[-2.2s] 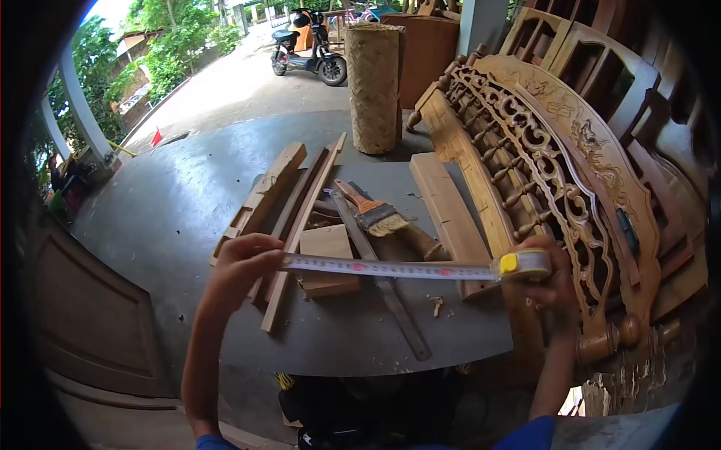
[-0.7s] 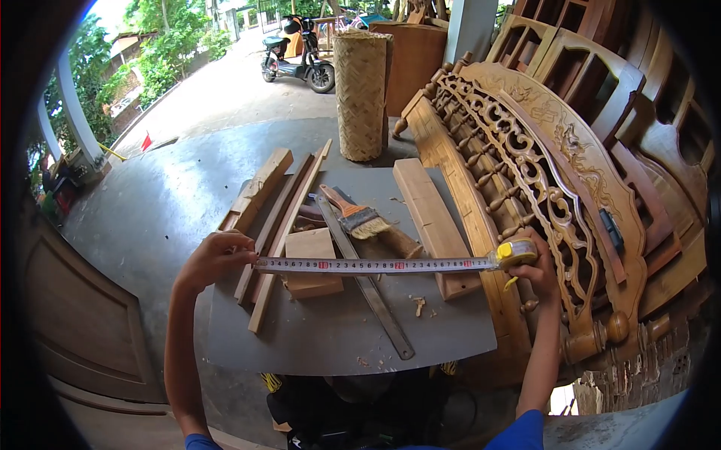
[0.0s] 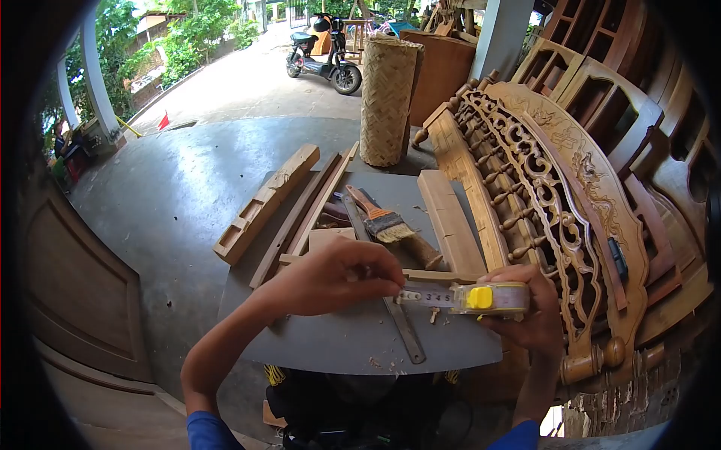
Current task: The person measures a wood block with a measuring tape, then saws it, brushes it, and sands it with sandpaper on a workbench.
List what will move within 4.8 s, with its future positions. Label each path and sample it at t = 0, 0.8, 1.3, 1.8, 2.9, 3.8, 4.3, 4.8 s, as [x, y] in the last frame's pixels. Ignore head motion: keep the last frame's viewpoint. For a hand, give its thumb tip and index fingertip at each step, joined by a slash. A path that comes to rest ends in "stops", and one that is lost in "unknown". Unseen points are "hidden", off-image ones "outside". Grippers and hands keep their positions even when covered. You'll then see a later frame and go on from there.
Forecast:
yellow tape measure: [493, 298] [517, 309] [531, 278] [480, 251] [451, 237] [293, 202] [260, 195] [264, 193]
thin wooden strip: [408, 273] [388, 271] [257, 174] [229, 232] [232, 271] stops
left hand: [392, 292]/[397, 284] [405, 279]/[405, 267] [258, 177]/[256, 175] [254, 193]/[249, 205] [354, 279]/[367, 239] [290, 180]/[277, 170] [280, 194]/[272, 170] [288, 198]/[281, 173]
right hand: [478, 323]/[497, 281] [502, 337]/[528, 286] [535, 281]/[548, 246] [483, 240]/[480, 238] [474, 230]/[471, 203] [389, 319]/[382, 300] [376, 252]/[373, 240] [374, 219]/[382, 195]

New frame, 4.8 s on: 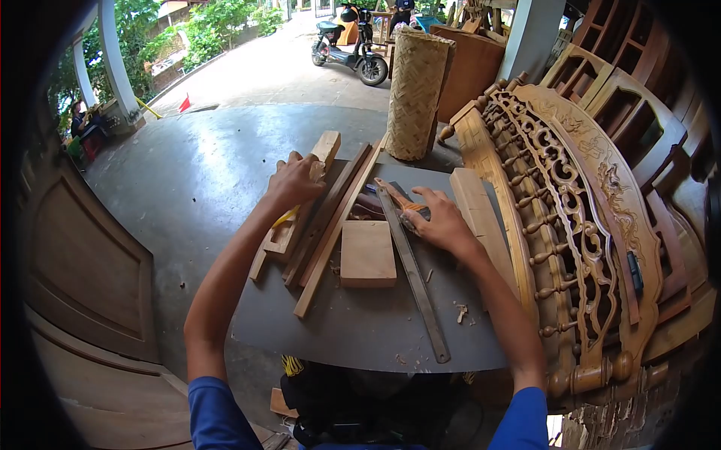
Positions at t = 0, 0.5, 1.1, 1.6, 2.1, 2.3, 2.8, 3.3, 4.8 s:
orange-handled paintbrush: [410, 209] [458, 191] [512, 312] [506, 327] [530, 326] [519, 325] [513, 323] [507, 317] [418, 259]
long flat metal file: [413, 276] [413, 276] [421, 287] [408, 237] [406, 138] [318, 168] [345, 168] stops
maroon sandpaper roll: [370, 202] [370, 202] hidden hidden hidden [308, 217] [317, 231] [327, 245] [327, 245]
short wooden stick: hidden [420, 229] [420, 229] [420, 229] [420, 229] [420, 229] [420, 229] [409, 227] [386, 197]
left hand: [321, 186]/[314, 161] [313, 161]/[296, 153] [385, 224]/[408, 214] [397, 251]/[405, 241] [342, 145]/[349, 140] [318, 175]/[313, 172] [396, 210]/[402, 207] [386, 207]/[397, 200] [388, 167]/[403, 176]
right hand: [409, 214]/[418, 190] [457, 191]/[450, 189] [512, 308]/[522, 303] [500, 322]/[510, 313] [538, 323]/[544, 312] [527, 323]/[532, 310] [517, 318]/[523, 306] [506, 316]/[511, 305] [411, 268]/[388, 249]

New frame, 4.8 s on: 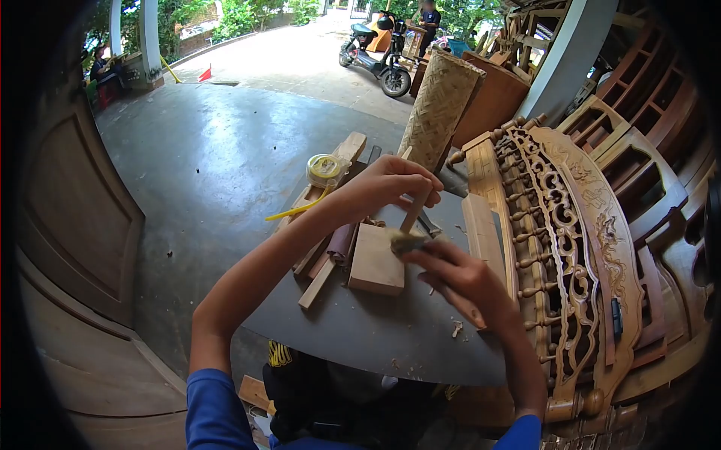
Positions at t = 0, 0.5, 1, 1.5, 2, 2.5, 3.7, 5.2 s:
orange-handled paintbrush: [437, 270] [452, 260] [453, 252] [423, 236] [393, 239] [420, 298] [401, 255] [393, 265]
square wood block: [379, 260] [379, 260] [379, 260] [379, 260] [378, 266] [382, 260] [267, 299] [267, 304]
short wooden stick: [416, 207] [400, 211] [401, 222] hidden hidden hidden hidden hidden
left hand: [427, 180]/[437, 192] [425, 179]/[438, 182] [429, 177]/[432, 194] [404, 218]/[395, 191] [351, 290]/[368, 217] [367, 294]/[386, 222] [276, 342]/[287, 281] [313, 299]/[335, 265]
right hand: [428, 277]/[413, 256] [443, 268]/[433, 243] [438, 257]/[429, 234] [420, 249]/[417, 230] [390, 247]/[388, 235] [418, 306]/[413, 291] [397, 264]/[387, 254] [386, 272]/[384, 266]

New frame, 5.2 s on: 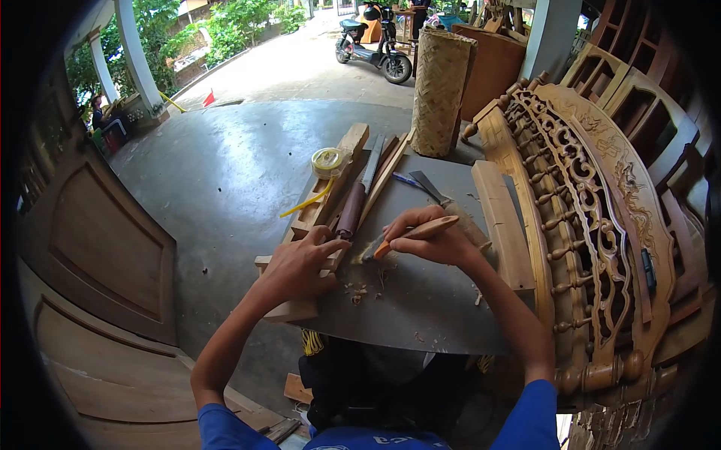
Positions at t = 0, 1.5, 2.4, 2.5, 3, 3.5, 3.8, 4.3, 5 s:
orange-handled paintbrush: [400, 238] [420, 293] [584, 267] [569, 265] [523, 261] [526, 249] [525, 209] [458, 207] [421, 223]
short wooden stick: hidden hidden [439, 122] [416, 123] [391, 144] [396, 147] [379, 138] [344, 121] [341, 165]
wooden-handled chisel: [453, 211] [453, 211] [462, 157] [434, 156] [409, 169] [415, 173] [441, 147] [360, 112] [357, 147]
blue ballpoint pen: [410, 182] [410, 182] [410, 182] [410, 182] hidden hidden hidden [365, 168] [372, 209]
left hand: [330, 282]/[347, 247] [332, 271]/[339, 249] [459, 167]/[463, 164] [437, 165]/[439, 163] [415, 179]/[419, 175] [423, 182]/[426, 177] [431, 165]/[432, 151] [374, 143]/[366, 130] [373, 190]/[362, 172]
right hand: [394, 246]/[391, 240] [415, 294]/[416, 288] [599, 262]/[588, 260] [580, 261]/[574, 260] [523, 255]/[527, 250] [529, 242]/[529, 243] [519, 202]/[516, 202] [453, 209]/[450, 207] [419, 231]/[416, 230]

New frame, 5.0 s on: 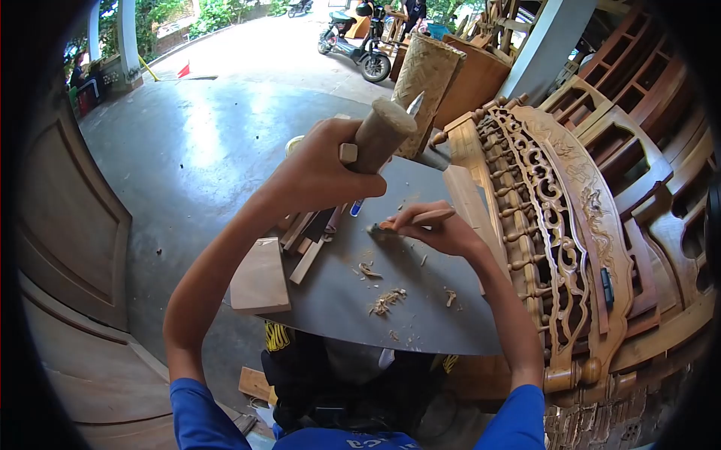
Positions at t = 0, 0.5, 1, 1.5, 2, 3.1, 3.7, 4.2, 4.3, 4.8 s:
orange-handled paintbrush: [406, 223] [422, 215] [382, 244] [400, 265] [416, 295] [453, 251] [466, 265] [443, 150] [444, 147] [427, 174]
short wooden stick: [348, 153] [332, 137] [338, 130] [351, 137] [340, 236] [328, 246] [328, 250] [322, 251] [323, 252] [324, 257]
wooden-handled chisel: [376, 137] [361, 116] [360, 119] [352, 180] [359, 226] [364, 237] stops
blue ballpoint pen: [358, 202] [348, 184] [351, 182] [366, 196] [377, 235] [374, 246] stops
left hand: [380, 183]/[368, 164] [369, 162]/[360, 140] [371, 162]/[358, 141] [377, 168]/[372, 158] [381, 216]/[373, 214] [381, 230]/[373, 223] stops
right hand: [402, 230]/[400, 229] [418, 216]/[417, 212] [376, 235]/[375, 240] [393, 258]/[397, 264] [411, 290]/[413, 290] [451, 253]/[452, 250] [469, 267]/[463, 262] [438, 152]/[439, 150] [437, 151]/[438, 149] [423, 174]/[424, 173]

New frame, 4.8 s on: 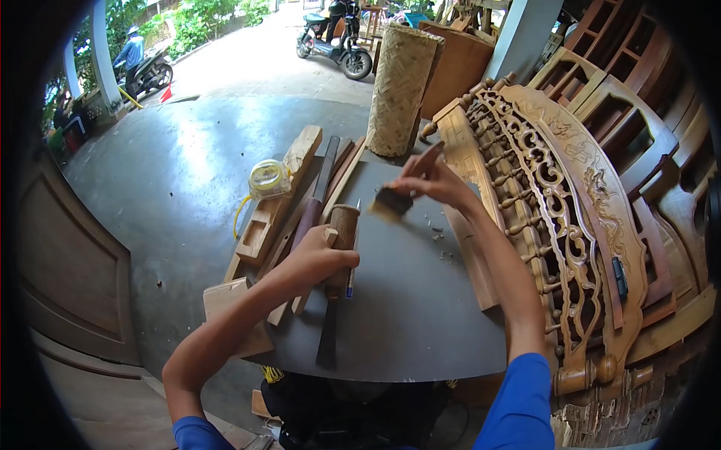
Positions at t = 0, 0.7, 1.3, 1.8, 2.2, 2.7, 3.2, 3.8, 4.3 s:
orange-handled paintbrush: [406, 184] [434, 143] [478, 233] [450, 269] [419, 294] [482, 281] [451, 174] [414, 155] [482, 170]
short wooden stick: [311, 281] [320, 270] [328, 261] [332, 254] stops
wooden-handled chisel: [339, 267] [345, 272] [345, 278] [346, 289] stops
blue ballpoint pen: [350, 279] hidden hidden hidden [369, 278] stops
wide wooden plank with cut marks: [472, 250] [472, 250] [462, 237] [425, 273] [396, 294] [414, 289] [417, 287] [415, 277] [414, 277]
left hand: [358, 261]/[349, 253] [365, 266]/[344, 242] [367, 261]/[349, 242] [361, 250]/[346, 230] [402, 246]/[396, 220] [431, 294]/[422, 286] [433, 293]/[424, 285] [427, 384]/[451, 343] [418, 380]/[452, 342]
right hand: [400, 185]/[403, 183] [442, 135]/[438, 137] [465, 248]/[485, 236] [432, 287]/[460, 275] [407, 300]/[429, 294] [477, 263]/[477, 277] [448, 158]/[449, 174] [407, 136]/[407, 153] [479, 155]/[480, 166]

